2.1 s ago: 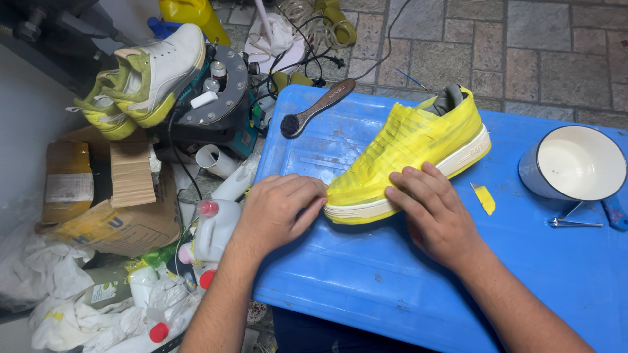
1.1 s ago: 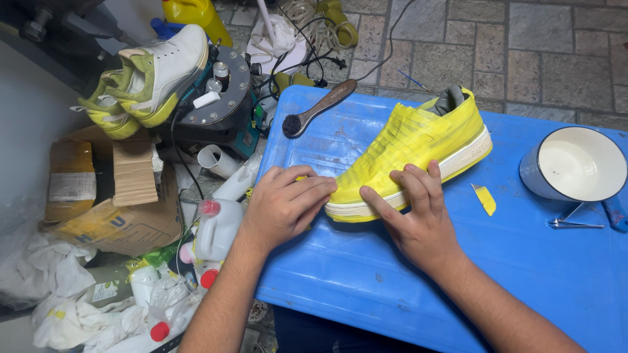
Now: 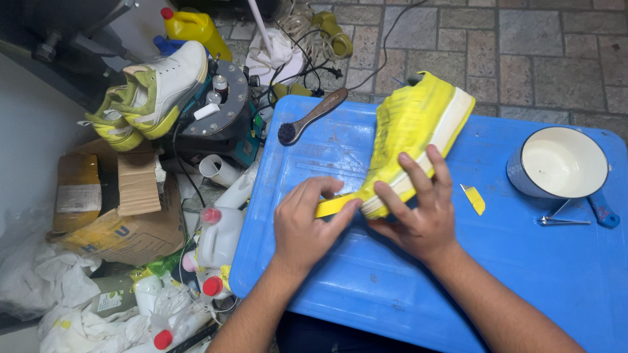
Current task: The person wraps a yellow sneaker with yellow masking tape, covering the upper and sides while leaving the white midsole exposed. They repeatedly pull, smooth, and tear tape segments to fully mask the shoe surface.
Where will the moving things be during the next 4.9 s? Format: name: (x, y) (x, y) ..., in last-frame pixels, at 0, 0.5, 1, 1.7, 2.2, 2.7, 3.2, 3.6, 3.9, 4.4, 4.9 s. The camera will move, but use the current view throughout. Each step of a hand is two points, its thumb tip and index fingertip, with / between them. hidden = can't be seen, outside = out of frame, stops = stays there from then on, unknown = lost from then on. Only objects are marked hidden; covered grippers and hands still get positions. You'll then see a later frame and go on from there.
sneaker covered in yellow tape: (417, 140) (433, 136) (436, 133) (437, 132) (427, 133) (372, 176) (368, 165) (368, 168) (366, 168) (363, 180) (357, 192)
roll of yellow masking tape: (332, 206) (364, 211) (362, 198) (371, 172) (370, 169) (417, 209) (408, 191) (404, 201) (401, 196) (380, 214) (351, 242)
left hand: (357, 203)/(338, 187) (347, 249)/(349, 210) (350, 235)/(359, 198) (366, 205)/(372, 179) (385, 206)/(375, 175) (393, 232)/(412, 208) (384, 216)/(404, 190) (381, 236)/(394, 206) (378, 228)/(392, 197) (376, 253)/(387, 226) (377, 276)/(369, 255)
right hand: (366, 218)/(376, 187) (393, 201)/(429, 187) (403, 207)/(453, 181) (418, 205)/(480, 176) (445, 201)/(494, 174) (466, 193)/(457, 172) (461, 175)/(454, 171) (449, 174)/(453, 162) (448, 179)/(452, 166) (439, 185)/(447, 170) (435, 188)/(440, 163)

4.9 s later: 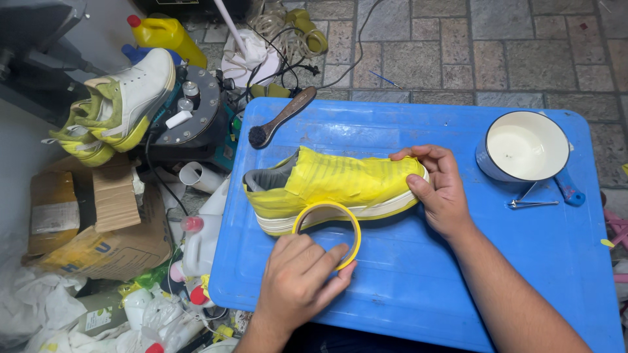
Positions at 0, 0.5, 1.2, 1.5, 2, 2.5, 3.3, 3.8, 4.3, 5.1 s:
sneaker covered in yellow tape: (336, 186) (333, 181) (330, 181) (332, 180) (329, 187) (325, 192) (327, 192) (328, 191) (328, 190) (359, 192)
roll of yellow masking tape: (327, 235) (279, 216) (232, 214) (236, 211) (245, 231) hidden hidden hidden hidden (317, 226)
left hand: (354, 267)/(345, 248) (316, 231)/(302, 208) (303, 200)/(287, 190) (303, 193)/(282, 172) (299, 212)/(291, 198) (303, 222)/(293, 213) (307, 223)/(297, 214) (307, 225)/(297, 217) (309, 224)/(298, 219) (341, 190)/(326, 163)
right hand: (410, 178)/(414, 153) (409, 175)/(407, 159) (405, 181)/(403, 167) (403, 181)/(401, 168) (377, 209)/(389, 162) (371, 221)/(369, 162) (391, 175)/(393, 143) (407, 187)/(389, 162) (376, 225)/(379, 165) (391, 189)/(395, 147)

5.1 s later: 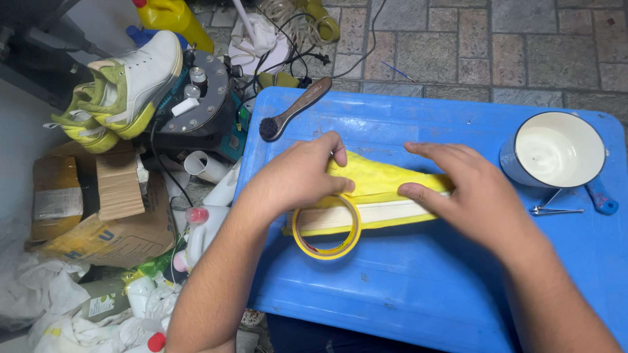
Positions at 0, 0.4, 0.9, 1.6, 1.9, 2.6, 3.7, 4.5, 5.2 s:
roll of yellow masking tape: (326, 227) (326, 218) (308, 201) (270, 200) (272, 198) (244, 213) (244, 213) (244, 213) (253, 210)
left hand: (352, 190)/(337, 162) (329, 192)/(302, 168) (302, 190)/(299, 172) (292, 197)/(284, 195) (299, 194)/(281, 194) (347, 201)/(329, 194) (366, 194)/(359, 183) (338, 187)/(316, 159) (310, 211)/(311, 195)
right hand: (405, 191)/(410, 146) (383, 223)/(382, 179) (382, 223)/(375, 182) (384, 221)/(374, 183) (383, 221)/(374, 183) (395, 210)/(386, 188) (390, 206)/(377, 188) (391, 205)/(397, 166) (346, 269)/(346, 229)

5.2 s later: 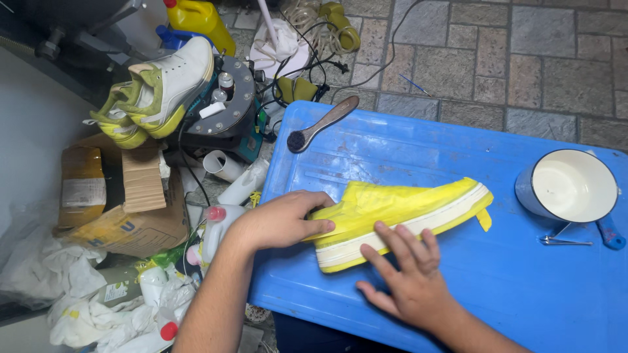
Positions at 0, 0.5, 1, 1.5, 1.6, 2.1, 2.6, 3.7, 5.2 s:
sneaker covered in yellow tape: (397, 218) (404, 197) (422, 179) (434, 172) (435, 171) (438, 168) (442, 166) (470, 183) (402, 193)
roll of yellow masking tape: (292, 232) (296, 230) (341, 222) (353, 216) (354, 213) (359, 200) (358, 194) (412, 216) (429, 162)
left hand: (332, 228)/(333, 212) (346, 208)/(352, 198) (348, 180)/(360, 173) (366, 229)/(369, 239) (365, 229)/(373, 223) (374, 223)/(387, 211) (361, 224)/(377, 193) (376, 209)/(392, 200) (392, 166)/(387, 173)
right hand: (361, 284)/(365, 248) (368, 247)/(354, 240) (395, 226)/(386, 220) (408, 221)/(398, 212) (409, 219)/(400, 210) (411, 214)/(405, 205) (418, 214)/(408, 206) (427, 212)/(525, 194) (440, 197)/(451, 163)

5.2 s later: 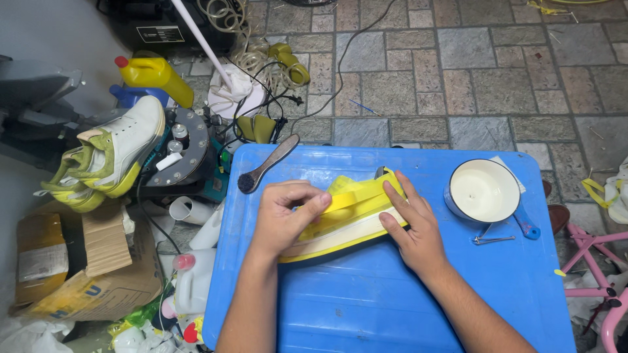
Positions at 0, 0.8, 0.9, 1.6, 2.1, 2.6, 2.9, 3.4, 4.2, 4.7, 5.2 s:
sneaker covered in yellow tape: (348, 218) (350, 214) (350, 214) (349, 210) (352, 210) (340, 214) (338, 215) (335, 215) (332, 216) (338, 214) (338, 213)
roll of yellow masking tape: (329, 208) hidden hidden hidden (285, 190) (295, 198) (293, 200) (283, 207) (267, 228) (275, 220) (278, 220)
left hand: (327, 199)/(326, 204) (321, 221)/(333, 213) (319, 223)/(330, 215) (328, 223)/(325, 216) (345, 214)/(333, 210) (302, 214)/(302, 194) (294, 224)/(291, 213) (289, 217)/(293, 207) (279, 236)/(295, 224) (279, 241)/(295, 231) (274, 242)/(308, 219)
right hand: (382, 217)/(386, 185) (383, 217)/(382, 189) (384, 216)/(380, 190) (375, 231)/(365, 207) (379, 223)/(374, 201) (350, 255)/(353, 209) (344, 254)/(341, 209) (354, 241)/(340, 206) (355, 241)/(337, 206) (322, 268)/(322, 212) (324, 249)/(313, 222)

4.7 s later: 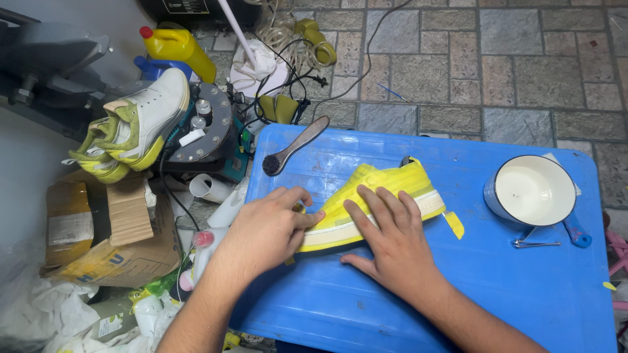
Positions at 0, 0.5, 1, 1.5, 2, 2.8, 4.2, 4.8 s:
sneaker covered in yellow tape: (365, 206) (366, 204) (367, 202) (381, 190) (384, 199) (392, 205) stops
roll of yellow masking tape: (298, 208) (301, 208) (292, 222) (324, 237) (324, 254) (356, 288) (366, 280) (326, 267)
small blade wrapped in yellow tape: (454, 225) (454, 225) (454, 225) (454, 225) (454, 225) (454, 225) (384, 253) (407, 266)
left hand: (301, 230)/(318, 221) (296, 231)/(333, 209) (293, 259)/(301, 214) (341, 258)/(332, 219) (336, 269)/(327, 240) (372, 276)/(358, 256) (376, 263)/(372, 259) (328, 239)/(324, 235)
right hand: (344, 261)/(348, 202) (347, 241)/(338, 213) (345, 244)/(326, 229) (358, 248)/(359, 241) (362, 257)/(375, 240) (396, 271)/(392, 260) (389, 264)/(390, 250) (406, 272)/(406, 265)

